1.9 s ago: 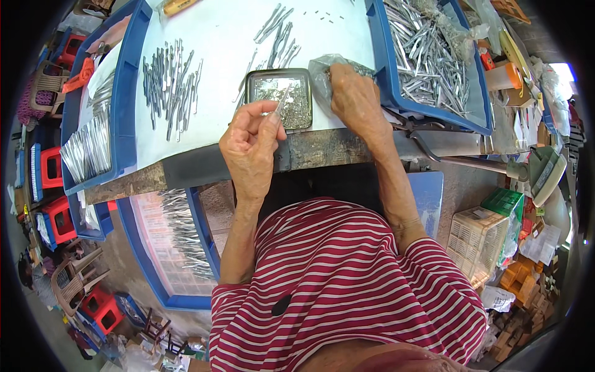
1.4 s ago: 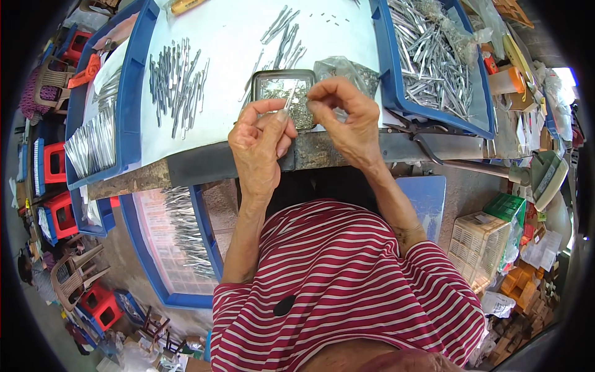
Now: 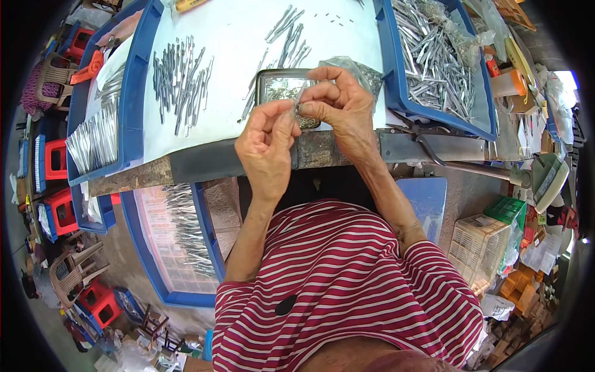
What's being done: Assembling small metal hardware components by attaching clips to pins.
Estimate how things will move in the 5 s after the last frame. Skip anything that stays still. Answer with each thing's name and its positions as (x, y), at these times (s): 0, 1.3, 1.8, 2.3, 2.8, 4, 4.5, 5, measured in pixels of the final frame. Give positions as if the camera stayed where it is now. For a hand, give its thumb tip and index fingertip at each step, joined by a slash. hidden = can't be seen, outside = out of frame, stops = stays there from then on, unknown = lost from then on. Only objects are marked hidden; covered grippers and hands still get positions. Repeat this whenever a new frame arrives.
slim flat metal pin: (297, 100) (298, 100) (302, 108) (302, 101) (305, 109) (220, 70) (219, 73) (218, 77)
slim flat metal pin: (258, 70) (258, 70) (258, 70) (258, 70) (258, 70) (258, 70) (258, 70) (235, 71)
left hand: (292, 115)/(294, 105) (289, 113)/(292, 104) (294, 118)/(298, 110) (294, 113)/(297, 103) (303, 115)/(307, 106) (219, 74)/(220, 67) (242, 72)/(242, 65) (227, 78)/(228, 63)
right hand: (301, 107)/(310, 79) (314, 78)/(306, 86) (311, 88)/(307, 101) (312, 90)/(310, 104) (310, 103)/(316, 108) (319, 127)/(322, 126) (320, 128)/(321, 125) (306, 116)/(307, 112)

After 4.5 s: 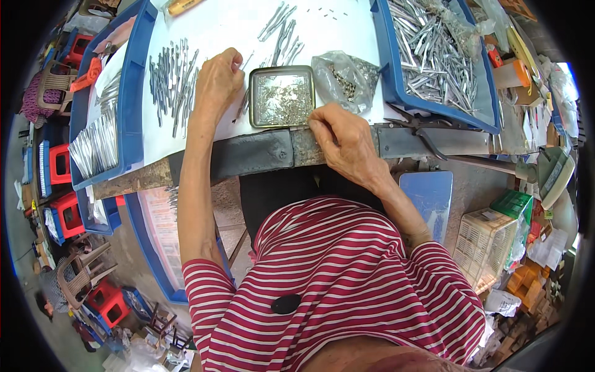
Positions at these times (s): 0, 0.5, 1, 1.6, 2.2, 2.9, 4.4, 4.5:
slim flat metal pin: (244, 66) (224, 73) (250, 91) (275, 91) (265, 95) (263, 99) (286, 105) (286, 105)
left hand: (237, 71)/(237, 65) (221, 79)/(221, 63) (260, 100)/(261, 90) (283, 101)/(283, 88) (278, 104)/(273, 90) (277, 105)/(272, 93) (287, 112)/(287, 103) (287, 112)/(287, 103)
right hand: (315, 125)/(316, 122) (301, 114)/(302, 110) (291, 108)/(295, 104) (297, 101)/(299, 97) (290, 107)/(291, 104) (291, 108)/(290, 104) (302, 106)/(301, 106) (302, 106)/(300, 106)

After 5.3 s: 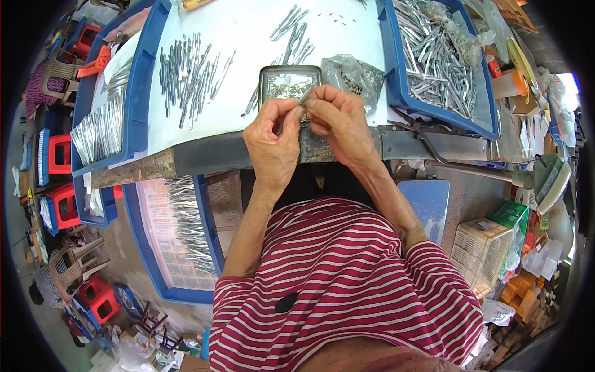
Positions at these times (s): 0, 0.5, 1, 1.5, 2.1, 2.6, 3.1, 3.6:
right hand: (310, 104)/(306, 107) (320, 108)/(313, 105) (356, 88)/(353, 78) (353, 87)/(349, 83) (356, 86)/(354, 83) (354, 86)/(354, 82) (356, 84)/(356, 80) (326, 100)/(324, 92)

